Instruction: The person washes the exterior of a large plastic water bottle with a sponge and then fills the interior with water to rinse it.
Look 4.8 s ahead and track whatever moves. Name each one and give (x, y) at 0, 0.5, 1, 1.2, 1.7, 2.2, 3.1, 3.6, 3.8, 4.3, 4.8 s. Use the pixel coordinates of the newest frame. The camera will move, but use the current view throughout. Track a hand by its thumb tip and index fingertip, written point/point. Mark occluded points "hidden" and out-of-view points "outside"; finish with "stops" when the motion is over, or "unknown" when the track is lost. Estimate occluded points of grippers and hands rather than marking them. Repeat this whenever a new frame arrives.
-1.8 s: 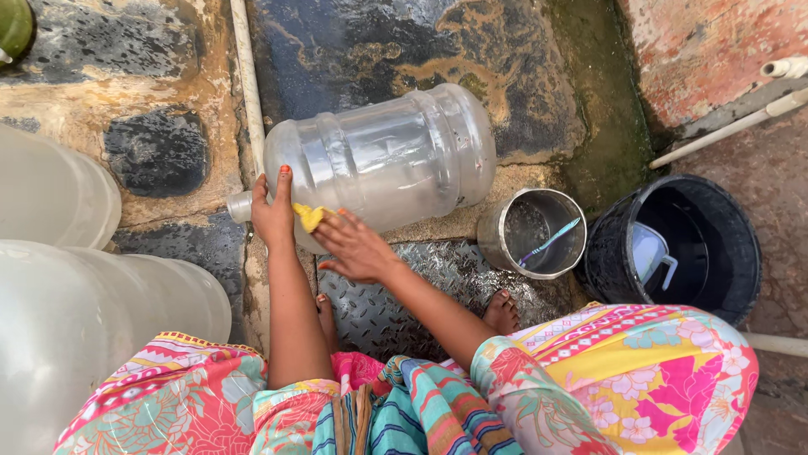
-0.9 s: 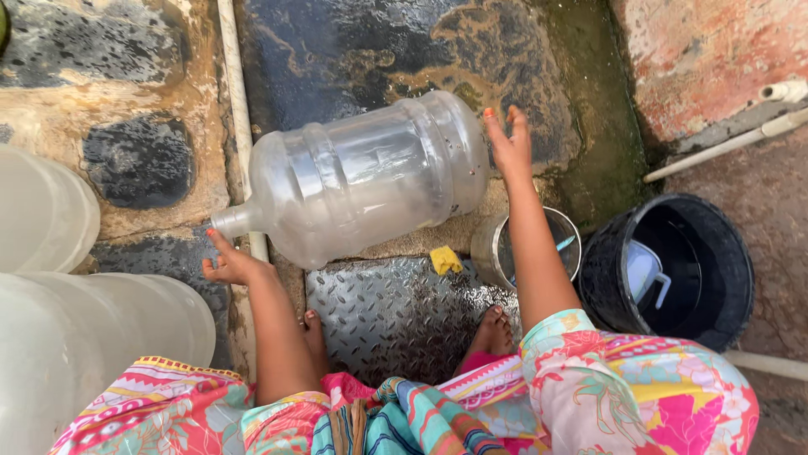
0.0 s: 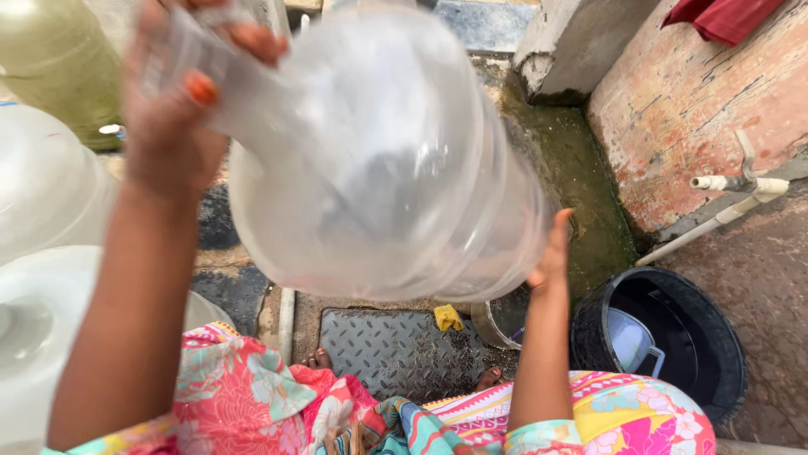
large clear plastic water bottle: (379, 162) (383, 235) (366, 207) (371, 204) (337, 175) (362, 234) (389, 193) (336, 187) (341, 174) (329, 211) (341, 206)
left hand: (200, 92)/(210, 28) (64, 356)/(104, 305) (261, 217)/(234, 163) (188, 278)/(169, 188) (217, 170)/(186, 117) (323, 156)/(291, 134) (129, 313)/(106, 222) (145, 212)/(148, 110) (174, 142)/(155, 81) (178, 209)/(148, 154) (233, 144)/(222, 118)
right hand: (571, 209)/(521, 201) (569, 227)/(542, 202) (513, 226)/(506, 228) (576, 223)/(568, 198) (558, 204)/(494, 204) (463, 249)/(444, 256) (559, 227)/(546, 213) (548, 219)/(492, 214) (533, 198)/(483, 196) (539, 219)/(509, 203) (479, 233)/(459, 233)

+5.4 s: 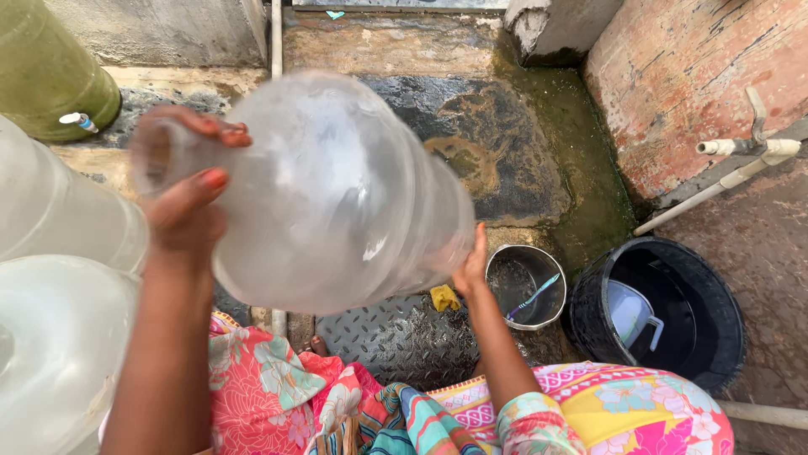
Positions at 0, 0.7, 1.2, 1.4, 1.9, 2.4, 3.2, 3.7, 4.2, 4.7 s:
large clear plastic water bottle: (331, 193) (338, 170) (336, 197) (345, 186) (331, 202) (447, 96) (476, 76) (429, 202) (471, 100) (433, 203)
left hand: (209, 175)/(192, 133) (204, 166)/(171, 105) (263, 152)/(246, 125) (151, 171)/(102, 107) (168, 123)/(145, 119) (223, 122)/(243, 123) (156, 73)/(177, 72) (264, 151)/(268, 187) (187, 83)/(202, 79) (276, 170)/(274, 197)
right hand: (489, 224)/(455, 219) (523, 197)/(505, 191) (474, 226)/(457, 222) (540, 204)/(521, 186) (470, 195)/(460, 195) (698, 158)/(724, 64) (711, 162)/(683, 110) (578, 161)/(584, 177) (684, 158)/(655, 124) (563, 172)/(575, 193)

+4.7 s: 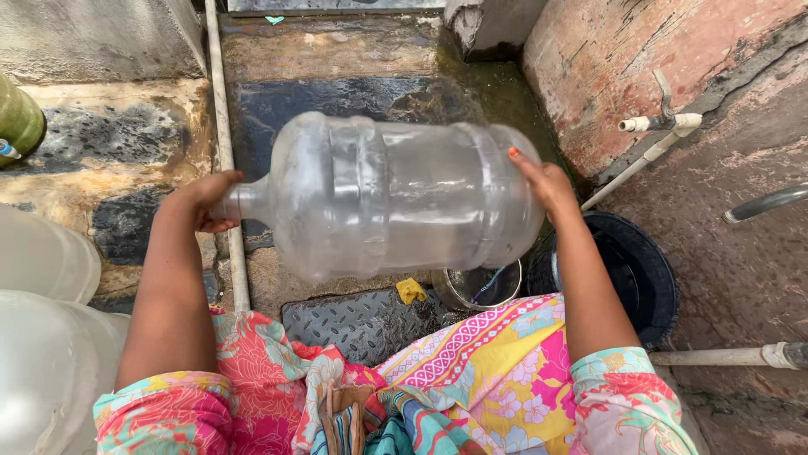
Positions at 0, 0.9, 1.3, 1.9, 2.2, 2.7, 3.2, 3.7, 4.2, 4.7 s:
large clear plastic water bottle: (398, 196) (381, 149) (373, 94) (381, 140) (380, 162) (413, 113) (382, 167) (418, 110) (387, 187) (419, 107)
left hand: (239, 177)/(240, 205) (196, 139)/(203, 166) (157, 119)/(155, 114) (209, 138)/(216, 163) (212, 146)/(218, 161) (178, 127)/(182, 126) (209, 155)/(218, 166) (156, 117)/(155, 119) (219, 165)/(227, 186) (148, 107)/(152, 113)
right hand: (514, 156)/(527, 176) (563, 129)/(537, 126) (557, 137)/(568, 101) (548, 124)/(545, 123) (512, 141)/(527, 138) (590, 136)/(573, 97) (514, 142)/(517, 148) (620, 142)/(596, 101) (523, 143)/(526, 164) (592, 137)/(578, 111)

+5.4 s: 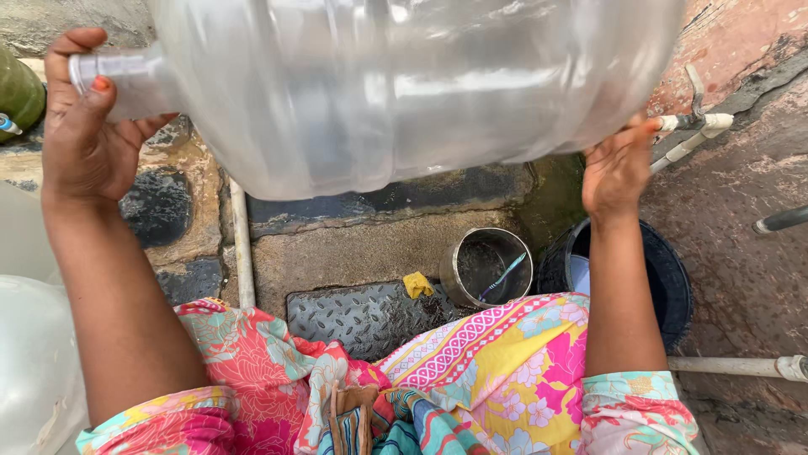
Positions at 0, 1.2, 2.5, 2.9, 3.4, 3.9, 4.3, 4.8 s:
large clear plastic water bottle: (404, 70) (430, 98) (413, 107) (407, 105) (426, 97) (403, 113) (457, 106) (384, 177)
left hand: (105, 90)/(107, 62) (105, 72)/(132, 65) (180, 94)/(205, 114) (169, 91)/(164, 88) (163, 84)/(174, 101) (187, 101)/(177, 100) (190, 97)/(191, 106) (210, 118)/(191, 135)
right hand: (649, 139)/(616, 103) (624, 126)/(585, 87) (640, 124)/(618, 97) (627, 120)/(600, 126) (674, 137)/(628, 97) (583, 138)/(579, 131) (660, 128)/(625, 93) (520, 141)/(518, 153)

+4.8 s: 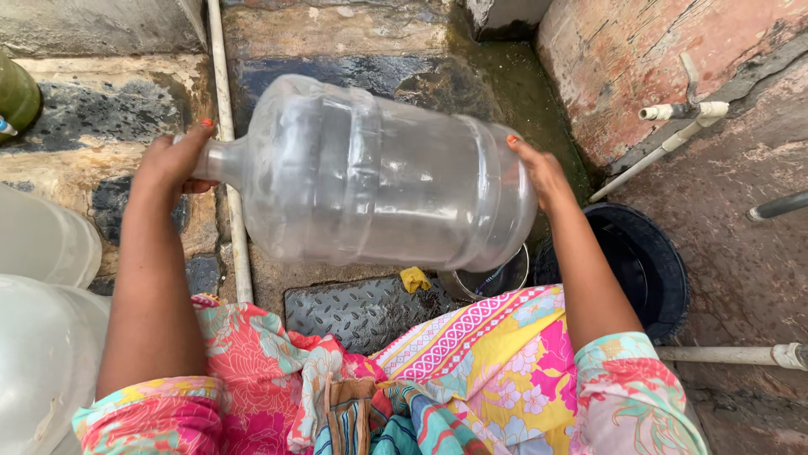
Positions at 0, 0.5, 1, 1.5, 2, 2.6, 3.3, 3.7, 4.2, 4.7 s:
large clear plastic water bottle: (379, 177) (430, 83) (382, 195) (437, 84) (390, 180) (427, 90) (389, 51) (397, 90) (388, 139) (399, 87)
left hand: (202, 121)/(183, 138) (136, 76)/(145, 68) (212, 146)/(204, 175) (110, 57)/(129, 77) (221, 143)/(216, 168) (135, 59)/(145, 86) (114, 82)/(93, 51) (123, 76)/(130, 60) (179, 113)/(181, 119) (121, 77)/(138, 86)
right hand: (515, 139)/(513, 151) (634, 130)/(615, 97) (508, 148)/(507, 168) (644, 133)/(610, 87) (531, 138)/(522, 161) (634, 134)/(582, 105) (620, 128)/(601, 96) (618, 135)/(594, 108) (545, 139)/(539, 136) (625, 136)/(592, 101)

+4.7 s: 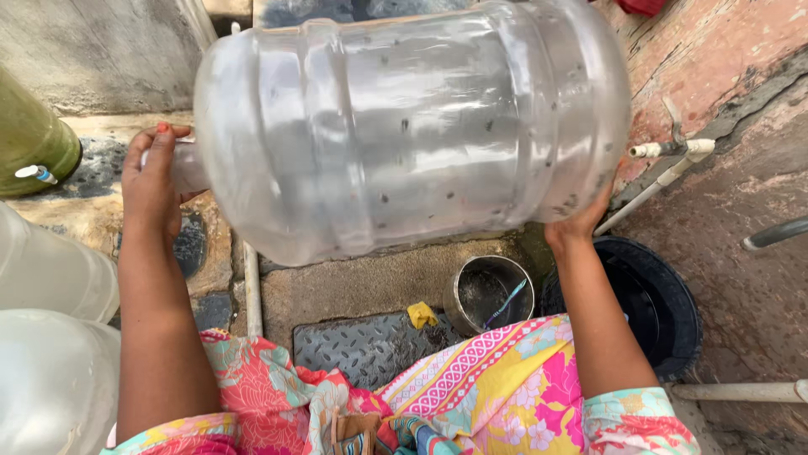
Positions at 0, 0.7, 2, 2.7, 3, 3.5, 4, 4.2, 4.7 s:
large clear plastic water bottle: (404, 133) (431, 83) (418, 125) (424, 88) (438, 116) (390, 221) (453, 125) (420, 131) (382, 139)
left hand: (164, 133)/(178, 139) (146, 121)/(157, 96) (156, 131)/(183, 142) (151, 134)/(149, 100) (181, 130)/(185, 126) (230, 176)/(228, 205) (176, 139)/(171, 130) (190, 137)/(208, 153) (150, 146)/(150, 134)
right hand: (617, 170)/(585, 139) (671, 164)/(634, 127) (613, 171)/(594, 143) (668, 174)/(628, 133) (633, 171)/(604, 142) (517, 190)/(516, 208) (624, 159)/(586, 130) (636, 169)/(595, 141) (580, 185)/(563, 161)

